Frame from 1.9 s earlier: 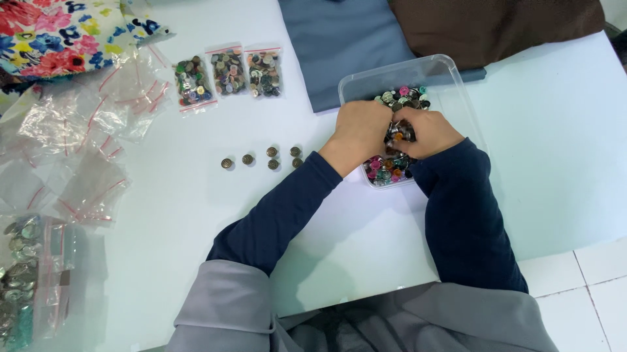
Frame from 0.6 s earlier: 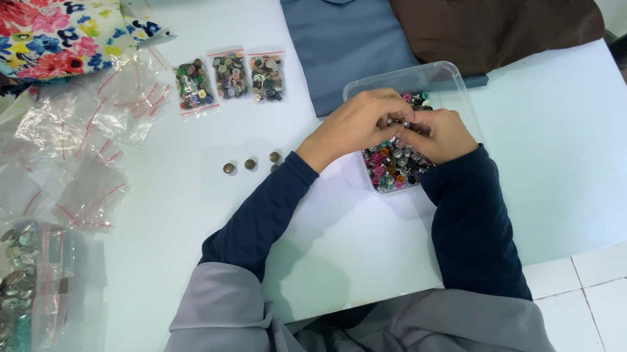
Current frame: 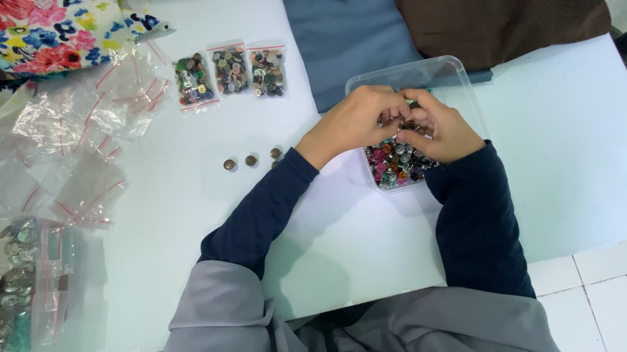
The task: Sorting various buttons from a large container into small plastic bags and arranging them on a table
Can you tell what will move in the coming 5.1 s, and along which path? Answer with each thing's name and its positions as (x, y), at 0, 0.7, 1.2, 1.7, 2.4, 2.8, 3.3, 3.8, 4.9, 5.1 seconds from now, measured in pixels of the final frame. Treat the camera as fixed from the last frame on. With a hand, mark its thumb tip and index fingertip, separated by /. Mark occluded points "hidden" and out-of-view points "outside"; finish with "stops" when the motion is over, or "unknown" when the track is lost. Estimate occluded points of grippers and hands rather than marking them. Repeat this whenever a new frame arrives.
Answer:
round bronze button: hidden (342, 141) (243, 183) (236, 181) stops
round bronze button: hidden hidden (298, 183) (261, 172) (261, 172) (256, 173) stops
left hand: (395, 124)/(402, 118) (341, 146)/(350, 137) (239, 186)/(237, 180) (230, 185)/(229, 180) (229, 187)/(227, 180) (230, 189)/(226, 181) (288, 222)/(285, 216) (390, 169)/(399, 127) (395, 123)/(396, 115) (399, 115)/(402, 109)
right hand: (398, 137)/(398, 94) (413, 110)/(407, 107) (295, 188)/(282, 186) (252, 176)/(256, 178) (254, 177)/(253, 178) (253, 179)/(253, 177) (310, 224)/(306, 223) (416, 175)/(410, 117) (415, 125)/(414, 119) (426, 116)/(417, 122)

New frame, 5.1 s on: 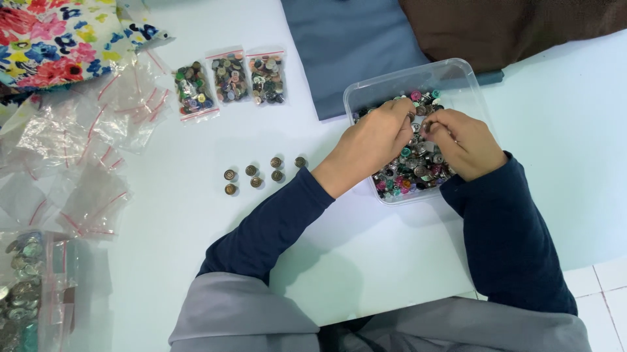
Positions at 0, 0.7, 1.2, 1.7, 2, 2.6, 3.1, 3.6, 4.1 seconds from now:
small clear zip bag: hidden hidden hidden hidden hidden hidden hidden (117, 191) (159, 179)
round bronze button: hidden hidden hidden (274, 154) (210, 193) (205, 196) stops
round bronze button: hidden (425, 130) (430, 122) (332, 166) (228, 194) (213, 182) (207, 185) (201, 187) hidden
left hand: (403, 121)/(406, 115) (412, 128)/(413, 126) (415, 129)/(408, 131) (278, 159)/(271, 143) (207, 198)/(209, 191) (199, 198)/(199, 192) (168, 193)/(157, 180) (147, 205)/(147, 199) (134, 181)/(108, 160)
right hand: (433, 120)/(423, 126) (431, 128)/(425, 130) (439, 125)/(427, 132) (339, 163)/(337, 165) (233, 187)/(236, 186) (214, 176)/(218, 172) (205, 177)/(208, 171) (193, 196)/(189, 173) (165, 200)/(154, 137)

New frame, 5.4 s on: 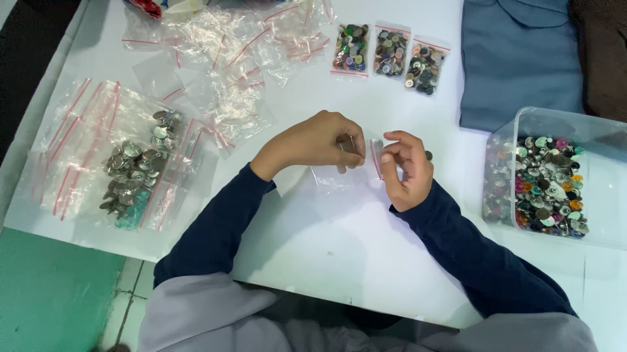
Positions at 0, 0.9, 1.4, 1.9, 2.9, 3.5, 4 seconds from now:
small clear zip bag: (345, 164) (346, 153) (337, 160) (338, 161) (303, 103) (317, 115) (316, 112)
left hand: (360, 165)/(361, 162) (362, 153)/(363, 146) (368, 148)/(366, 168) (363, 149)/(365, 165) (298, 63)/(332, 75) (314, 78)/(347, 92) (313, 76)/(347, 90)
right hand: (388, 155)/(388, 137) (366, 156)/(373, 148) (359, 163)/(363, 161) (359, 168)/(363, 159) (337, 145)/(331, 135) (347, 150)/(346, 143) (333, 160)/(332, 160)

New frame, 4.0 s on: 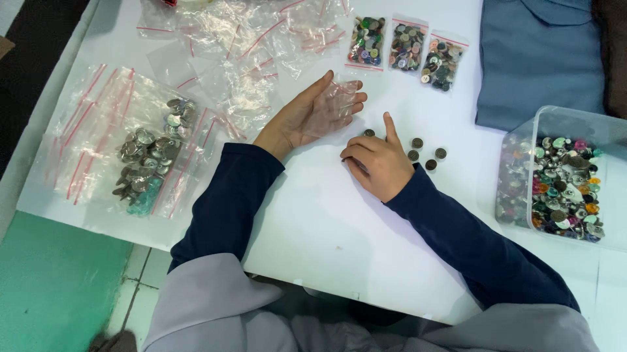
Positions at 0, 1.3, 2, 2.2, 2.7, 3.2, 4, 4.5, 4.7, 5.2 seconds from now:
small clear zip bag: (331, 108) (336, 105) (354, 139) (357, 127) (357, 116) (363, 145) (371, 126) (370, 145) (373, 138) (372, 126)
round bronze button: (417, 143) (417, 143) (417, 143) hidden hidden hidden (421, 122) (392, 130) hidden hidden
round bronze button: (431, 164) (431, 164) (431, 164) (431, 164) (431, 164) (431, 164) (431, 164) (431, 164) (431, 164) (414, 150)
round bronze button: (391, 151) (391, 151) (391, 151) (391, 151) (389, 146) (385, 129) hidden hidden hidden hidden
left hand: (330, 70)/(363, 86) (329, 66)/(361, 77) (364, 106)/(390, 128) (355, 87)/(391, 105) (347, 77)/(383, 89) (378, 114)/(403, 130) (367, 92)/(399, 105) (380, 118)/(401, 140) (377, 110)/(406, 121) (369, 93)/(398, 107)
right hand: (346, 157)/(345, 157) (370, 148)/(365, 149) (386, 124)/(380, 115) (403, 111)/(395, 103) (390, 147)/(390, 142) (394, 127)/(385, 118) (412, 128)/(410, 120) (395, 135)/(393, 114) (430, 119)/(424, 103) (418, 159)/(418, 155)

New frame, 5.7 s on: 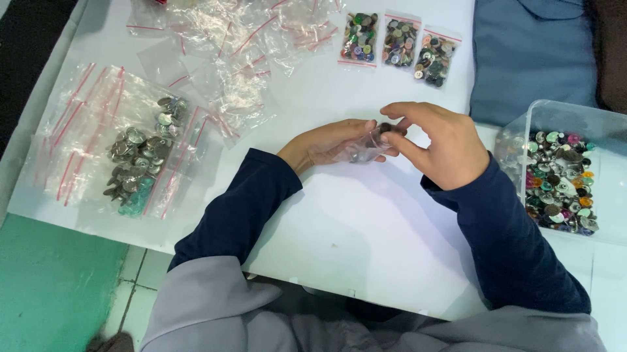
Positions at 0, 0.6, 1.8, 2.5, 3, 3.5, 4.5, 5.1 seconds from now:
small clear zip bag: (364, 145) (361, 113) (390, 102) (395, 111) (391, 116) (392, 122) (397, 107) (399, 106)
left hand: (375, 122)/(396, 138) (342, 80)/(380, 83) (380, 106)/(380, 104) (386, 133)/(387, 111) (386, 129)/(384, 123) (387, 128)/(382, 123) (391, 138)/(391, 114) (389, 121)/(389, 113)
right hand: (389, 133)/(387, 111) (365, 128)/(366, 126) (378, 125)/(390, 112) (390, 116)/(391, 111) (390, 121)/(391, 111) (389, 127)/(390, 119) (392, 117)/(400, 105) (394, 111)/(403, 102)

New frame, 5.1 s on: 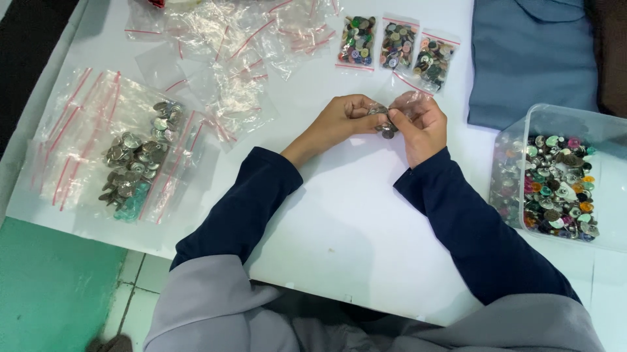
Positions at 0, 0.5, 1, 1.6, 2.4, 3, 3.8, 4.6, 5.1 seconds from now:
small clear zip bag: (395, 106) (395, 97) (374, 130) (372, 132) (372, 130) (257, 144) (157, 113) (152, 109) (152, 109)
left hand: (385, 120)/(385, 113) (380, 109)/(384, 104) (380, 109)/(381, 107) (374, 101)/(368, 108) (362, 106)/(367, 110) (217, 157)/(212, 153) (135, 149)/(119, 150) (215, 165)/(205, 158) (284, 174)/(276, 153)
right hand: (390, 110)/(399, 102) (389, 112)/(395, 97) (397, 105)/(379, 122) (398, 102)/(378, 122) (397, 103)/(373, 114) (262, 152)/(260, 145) (135, 98)/(118, 74) (167, 115)/(153, 109) (291, 159)/(286, 148)

